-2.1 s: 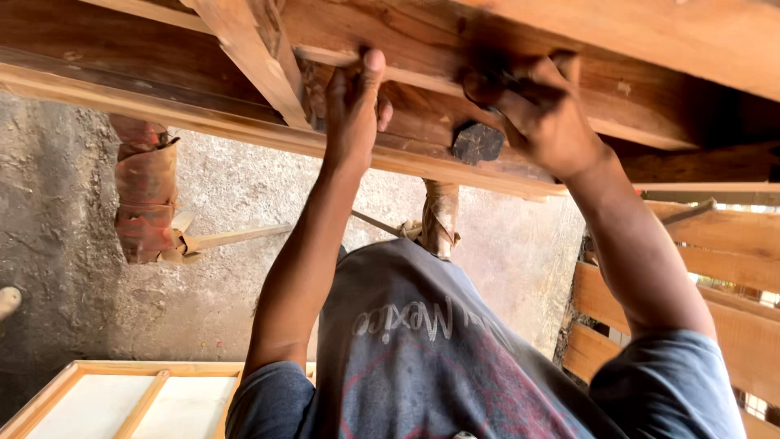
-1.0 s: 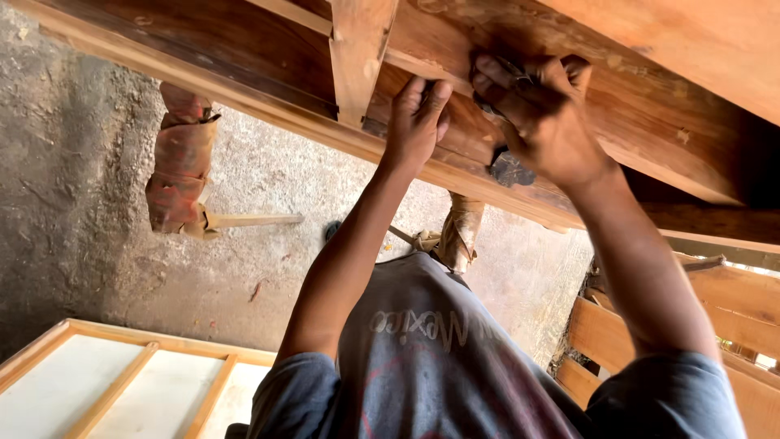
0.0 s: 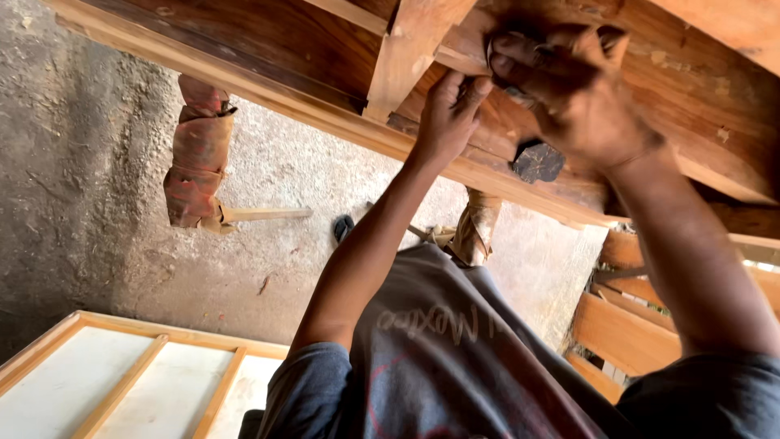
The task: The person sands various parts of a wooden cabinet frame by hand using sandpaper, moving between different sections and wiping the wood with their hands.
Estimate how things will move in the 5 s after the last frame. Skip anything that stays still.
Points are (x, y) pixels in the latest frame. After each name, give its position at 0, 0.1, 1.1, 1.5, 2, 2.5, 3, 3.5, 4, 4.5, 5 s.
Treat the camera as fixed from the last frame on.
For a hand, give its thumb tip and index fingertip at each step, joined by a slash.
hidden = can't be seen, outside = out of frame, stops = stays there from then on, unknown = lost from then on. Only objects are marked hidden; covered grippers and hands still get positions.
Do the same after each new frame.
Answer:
dark gray sandpaper piece: (507, 63) (488, 52) (568, 92) (510, 66) (640, 176) (606, 135) (581, 123) (620, 139) (737, 198) (691, 166) (710, 188)
left hand: (484, 85)/(485, 92) (488, 81)/(485, 92) (482, 89)/(483, 94) (481, 94)/(482, 99) (484, 101)/(477, 95) (536, 105)/(498, 103) (542, 93)/(504, 98) (603, 131)/(572, 143) (610, 130)/(581, 152) (645, 139)/(596, 140) (650, 145)/(611, 163)
right hand: (503, 96)/(493, 70) (485, 81)/(467, 50) (556, 114)/(543, 86) (487, 103)/(482, 74) (632, 194)/(633, 172) (598, 154)/(597, 136) (589, 157)/(591, 147) (626, 166)/(633, 164) (721, 215)/(724, 205) (678, 193)/(686, 189) (700, 202)/(701, 195)

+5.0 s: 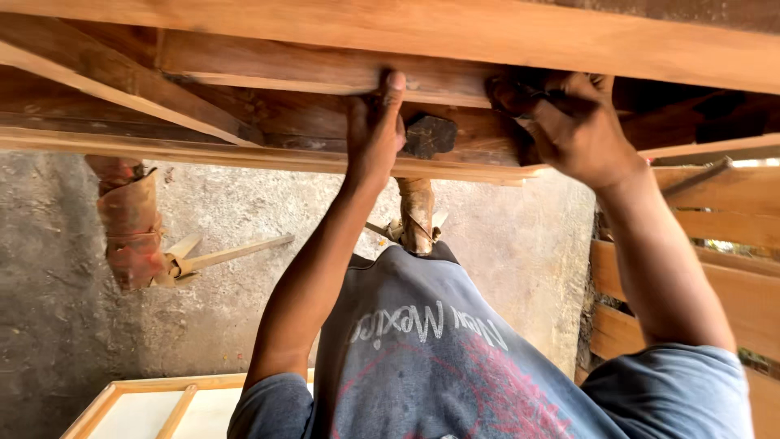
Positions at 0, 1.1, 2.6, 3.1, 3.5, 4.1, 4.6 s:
dark gray sandpaper piece: (517, 95) (631, 156) (521, 161) (519, 164) (468, 195) (536, 151) (559, 149)
left hand: (398, 83)/(405, 110) (433, 123)/(419, 116) (450, 151)/(469, 140) (448, 145)/(469, 132) (451, 139)/(470, 135) (459, 147)/(487, 133) (453, 142)/(478, 126)
right hand: (518, 113)/(508, 106) (618, 180)/(624, 152) (500, 182)/(510, 164) (502, 178)/(522, 157) (456, 197)/(461, 190) (536, 168)/(555, 138) (556, 168)/(583, 150)

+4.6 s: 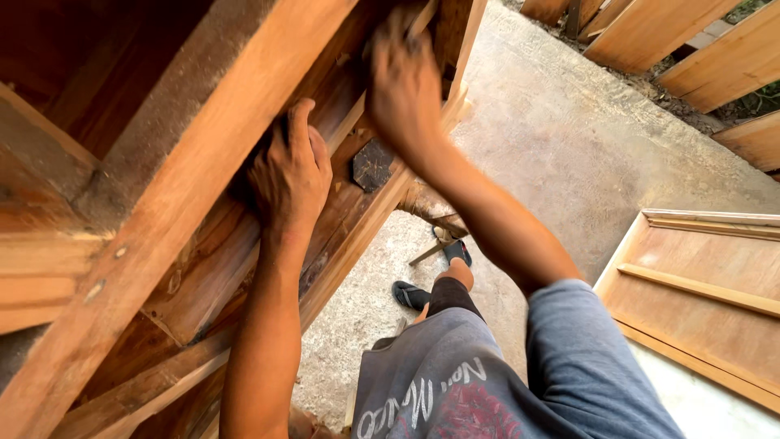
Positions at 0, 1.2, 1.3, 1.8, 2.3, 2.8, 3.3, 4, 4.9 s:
dark gray sandpaper piece: (388, 37) (396, 106) (353, 155) (363, 268) (482, 218) (384, 257) (153, 314) (269, 305) (447, 285)
folded tan sandpaper wad: hidden hidden hidden hidden hidden hidden (187, 349) (154, 372) hidden
left hand: (310, 126)/(304, 96) (315, 133)/(307, 98) (311, 131)/(301, 98) (312, 262)/(312, 251) (262, 283)/(230, 262) (276, 347)/(263, 336) (181, 332)/(142, 328) (163, 354)/(126, 348) (450, 293)/(454, 281)
right hand: (404, 49)/(400, 15) (416, 102)/(402, 78) (372, 149)/(353, 129) (379, 308)/(369, 279) (489, 216)/(474, 204) (390, 258)/(364, 250) (147, 334)/(121, 290) (266, 311)/(260, 301) (456, 283)/(451, 282)

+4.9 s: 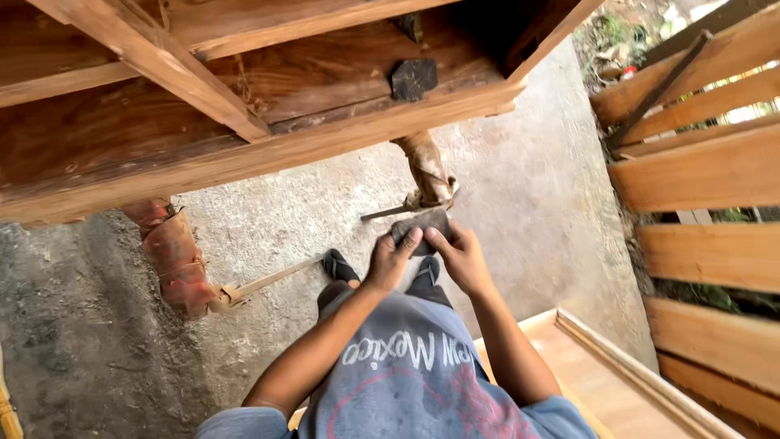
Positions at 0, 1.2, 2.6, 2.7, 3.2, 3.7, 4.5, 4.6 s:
dark gray sandpaper piece: (420, 230) (531, 23) (549, 28) (533, 28) (546, 54) (529, 8) outside outside
folded tan sandpaper wad: hidden (540, 211) outside outside (583, 35) outside outside outside
left hand: (420, 236)/(427, 233) (548, 16)/(543, 15) (562, 29)/(556, 21) (544, 36)/(538, 29) (536, 55)/(546, 47) (538, 14)/outside outside outside
right hand: (430, 232)/(425, 232) (531, 211)/(530, 211) outside outside (556, 53)/(554, 34) outside outside outside

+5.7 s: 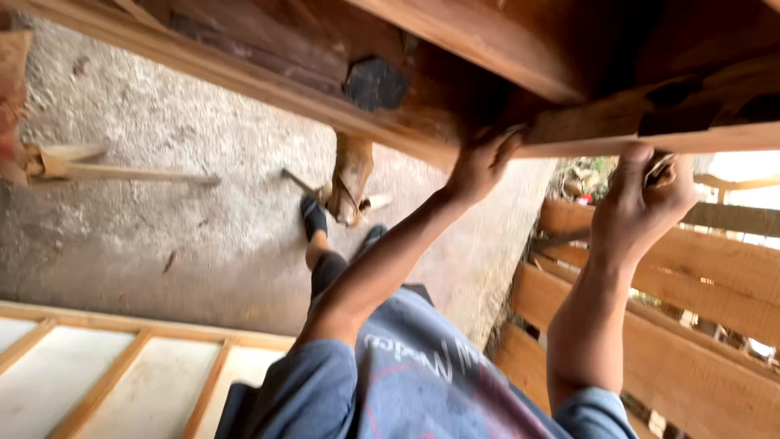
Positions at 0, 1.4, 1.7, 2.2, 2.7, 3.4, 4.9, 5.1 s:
dark gray sandpaper piece: (509, 132) (465, 126) (443, 118) (485, 140) (528, 131) (494, 157) (562, 161) (584, 151)
folded tan sandpaper wad: (662, 171) (676, 175) (674, 171) (667, 183) (659, 168) (642, 184) (625, 200) (618, 197)
left hand: (519, 135)/(525, 123) (481, 138)/(481, 121) (442, 130)/(450, 117) (487, 150)/(496, 141) (520, 164)/(526, 141) (505, 161)/(515, 142) (567, 180)/(585, 152) (577, 164)/(591, 146)
right hand: (642, 155)/(623, 173) (660, 137)/(636, 162) (654, 137)/(632, 159) (657, 145)/(632, 168) (644, 145)/(623, 157) (633, 139)/(619, 152) (605, 169)/(608, 169) (597, 176)/(600, 173)

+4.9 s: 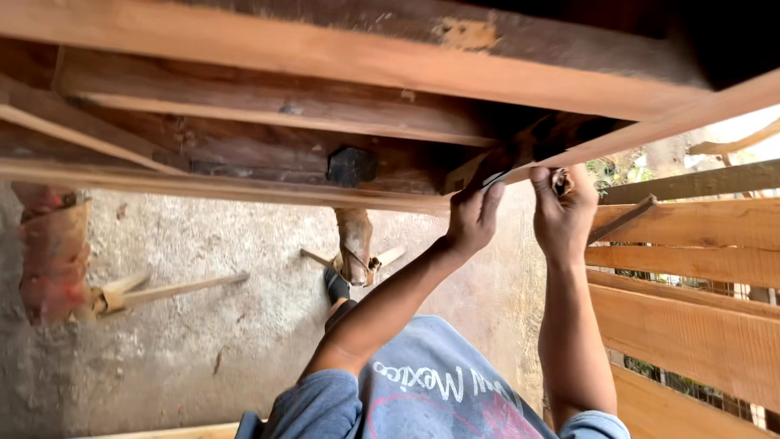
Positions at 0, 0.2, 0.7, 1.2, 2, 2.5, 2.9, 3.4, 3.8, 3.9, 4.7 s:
dark gray sandpaper piece: (495, 168) (515, 153) (550, 152) (554, 136) (529, 124) (541, 142) (517, 153) (483, 163) (487, 152) (458, 160) (440, 164)
folded tan sandpaper wad: (562, 183) (558, 182) (559, 182) (547, 185) (547, 182) (560, 179) (569, 169) (570, 166) (566, 164) (567, 161) (569, 157)
left hand: (506, 182)/(510, 155) (513, 166)/(520, 147) (552, 160)/(566, 133) (556, 149)/(563, 129) (542, 139)/(553, 120) (528, 176)/(539, 158) (516, 172)/(519, 153) (486, 178)/(487, 158) (476, 166)/(480, 151) (469, 164)/(475, 155) (439, 166)/(442, 151)
right hand: (534, 163)/(537, 162) (532, 170)/(534, 167) (542, 167)/(548, 152) (528, 178)/(532, 158) (529, 169)/(532, 157) (541, 161)/(540, 148) (540, 157)/(538, 159) (546, 149)/(546, 171) (540, 144)/(540, 163) stops

